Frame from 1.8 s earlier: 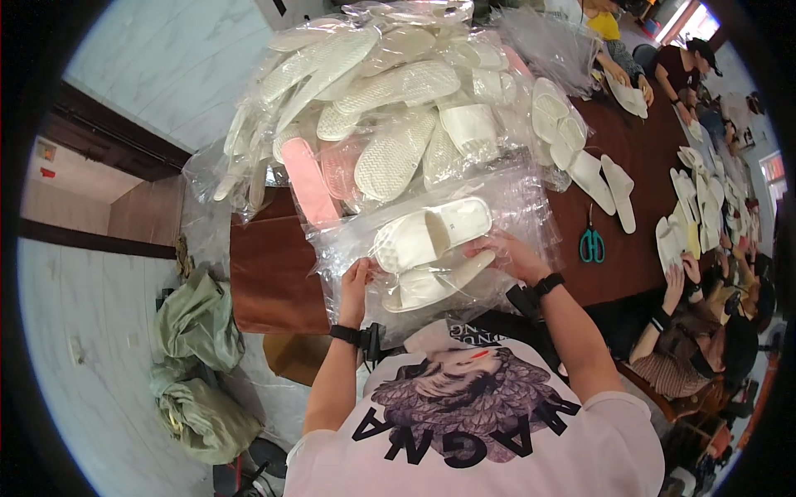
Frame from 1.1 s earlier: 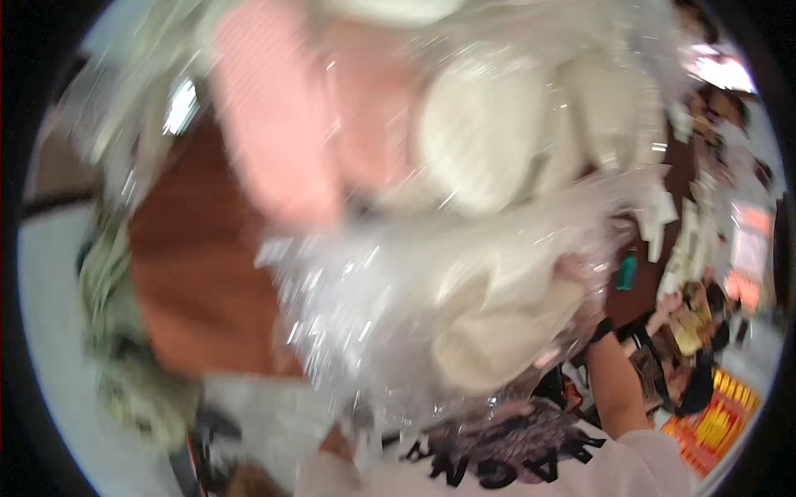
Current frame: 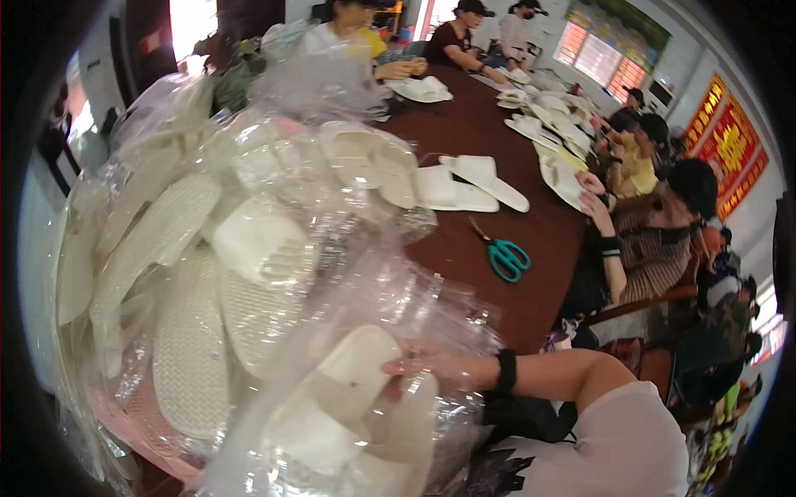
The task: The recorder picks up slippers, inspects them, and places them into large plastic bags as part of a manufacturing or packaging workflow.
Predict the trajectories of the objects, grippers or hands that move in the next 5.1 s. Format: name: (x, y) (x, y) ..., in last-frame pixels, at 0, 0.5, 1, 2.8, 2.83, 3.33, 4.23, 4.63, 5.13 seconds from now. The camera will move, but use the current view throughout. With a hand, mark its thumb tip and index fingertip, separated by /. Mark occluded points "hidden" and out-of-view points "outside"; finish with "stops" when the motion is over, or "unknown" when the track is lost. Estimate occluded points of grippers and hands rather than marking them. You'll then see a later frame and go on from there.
pair of white slippers: (354, 422) (340, 405) (394, 349) (348, 413) (349, 411) (375, 446) (496, 207) (409, 343) (410, 348)
clear plastic bag: (342, 410) (339, 411) (389, 365) (356, 451) (357, 451) (377, 466) (373, 451) (345, 462) (345, 462)
left hand: (283, 431)/(281, 423) outside (363, 484)/(291, 461) outside/(285, 490) outside/(282, 490) (322, 488)/(290, 475) (321, 490)/(291, 477) (317, 493)/(286, 479) outside/(389, 490)
right hand: (390, 365)/(373, 362) (385, 339)/(367, 339) (449, 283)/(429, 274) (378, 358)/(395, 364) (377, 360)/(386, 364) (434, 413)/(379, 384) (556, 210)/(545, 201) (454, 307)/(452, 304) (462, 285)/(455, 275)

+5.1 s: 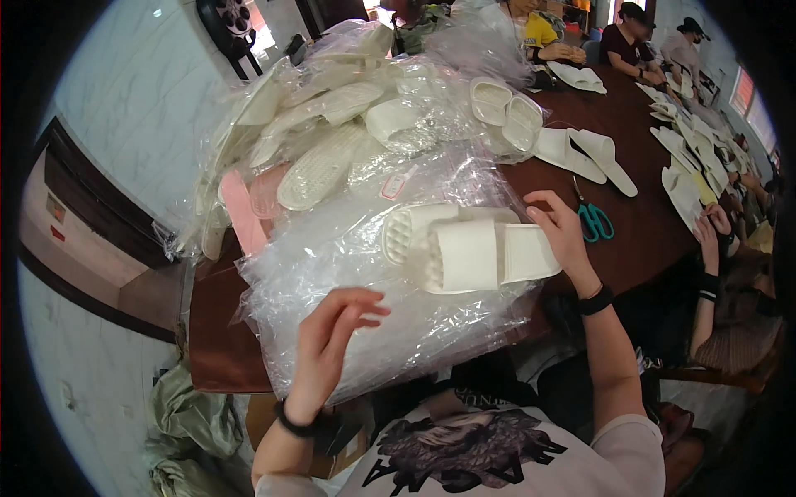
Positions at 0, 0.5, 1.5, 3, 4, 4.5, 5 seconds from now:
pair of white slippers: (470, 250) (476, 268) (467, 265) (456, 270) (473, 263) (491, 246) (502, 241)
teal-handled scissors: (591, 216) (591, 216) (574, 213) (513, 211) (553, 199) stops
left hand: (354, 307)/(367, 297) (420, 262)/(432, 265) (413, 276)/(423, 266) (385, 276)/(397, 272) (233, 375)/(242, 360) (269, 461)/(271, 455) (289, 453)/(283, 459)
right hand: (531, 215)/(531, 207) (517, 240)/(513, 238) (579, 224)/(580, 202) (517, 220)/(512, 185) (482, 252)/(486, 253) (501, 235)/(501, 237) (504, 236)/(502, 216)

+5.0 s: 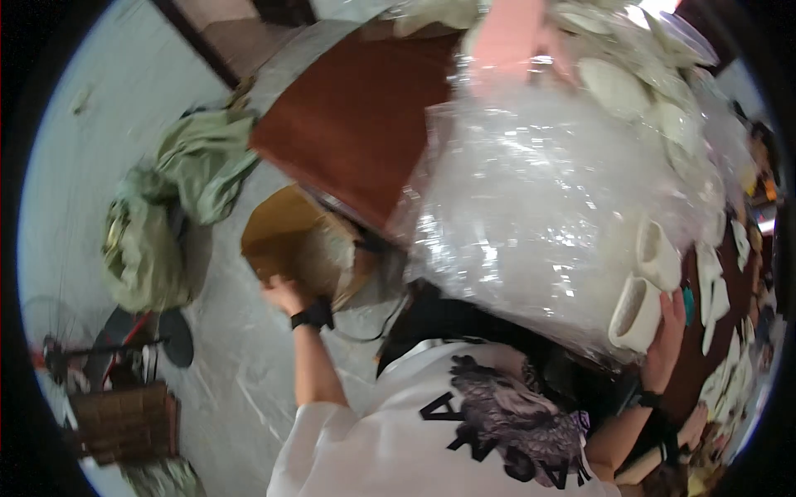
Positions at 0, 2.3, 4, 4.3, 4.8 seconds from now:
pair of white slippers: (647, 286) (732, 331) hidden hidden hidden
pair of white slippers: (699, 199) (699, 199) (750, 233) (763, 226) (584, 220)
clear plastic bag: (697, 202) (697, 202) (750, 244) (763, 236) (593, 228)
right hand: (665, 291)/(666, 273) (709, 306)/(710, 296) (773, 250)/(773, 241) unknown

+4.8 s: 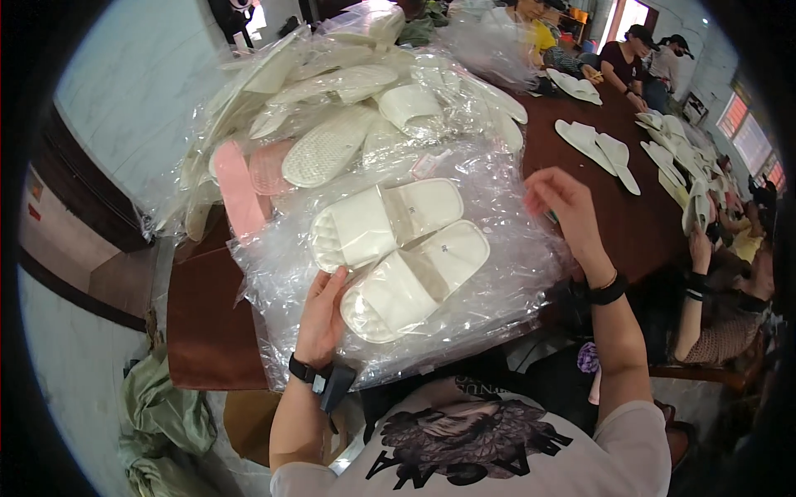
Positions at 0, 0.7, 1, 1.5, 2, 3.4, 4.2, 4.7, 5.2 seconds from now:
pair of white slippers: (398, 257) (389, 258) (395, 256) (404, 258) (399, 261) (473, 239) (614, 212) (591, 151) (583, 165)
clear plastic bag: (410, 255) (425, 250) (419, 253) (430, 250) (430, 251) (441, 253) (428, 254) (436, 254) (393, 278)
left hand: (339, 269)/(348, 264) (327, 277)/(329, 270) (334, 274)/(338, 265) (339, 273)/(345, 267) (333, 275)/(341, 266) (313, 263)/(331, 251) (307, 265)/(322, 255) (307, 266)/(322, 256) (295, 275)/(312, 244)
right hand: (538, 186)/(528, 186) (536, 185)/(536, 178) (503, 234)/(508, 222) (554, 188)/(555, 176) (532, 230)/(521, 215) (524, 206)/(530, 207) (667, 217)/(667, 210) (611, 179)/(615, 163) (475, 298)/(460, 245)

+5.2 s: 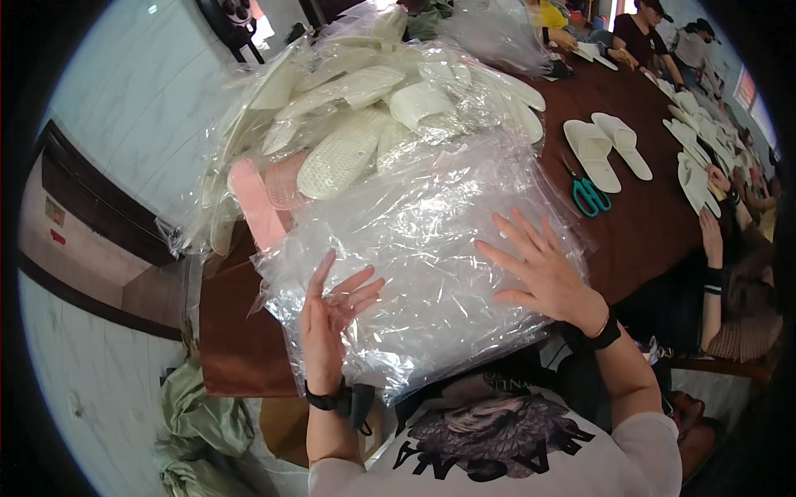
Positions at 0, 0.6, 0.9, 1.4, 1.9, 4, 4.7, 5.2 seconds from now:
pair of pink slippers: (267, 196) (267, 196) (267, 196) (267, 196) (267, 196) (458, 265) (461, 274) (459, 276)
clear plastic bag: (270, 196) (270, 196) (270, 196) (270, 196) (270, 196) (458, 271) (462, 278) (461, 279)
left hand: (314, 290)/(330, 256) (348, 325)/(316, 288) (355, 331)/(327, 296) (360, 333)/(335, 295) (328, 307)/(318, 280) (387, 311)/(372, 272) (397, 315)/(374, 271) (383, 309)/(374, 276)
right hand: (499, 299)/(480, 246) (466, 304)/(442, 259) (469, 297)/(445, 252) (482, 262)/(469, 221) (493, 263)/(472, 225) (534, 222)/(529, 205) (544, 227)/(541, 210) (558, 229)/(547, 214)

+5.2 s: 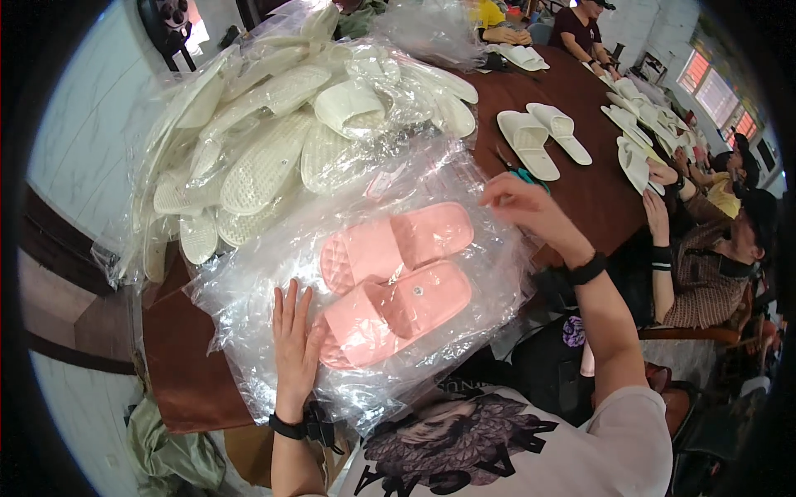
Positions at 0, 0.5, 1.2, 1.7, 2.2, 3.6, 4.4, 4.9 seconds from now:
pair of pink slippers: (396, 283) (395, 283) (386, 294) (385, 300) (466, 238) (560, 107) stops
clear plastic bag: (398, 286) (396, 288) (392, 297) (390, 301) hidden (367, 283) stops
right hand: (496, 224)/(483, 210) (467, 261)/(446, 248) (452, 249)/(450, 231) (439, 271)/(430, 247) (518, 202)/(514, 180) (568, 176)/(561, 162) (435, 321)/(411, 287) (509, 216)/(490, 199)

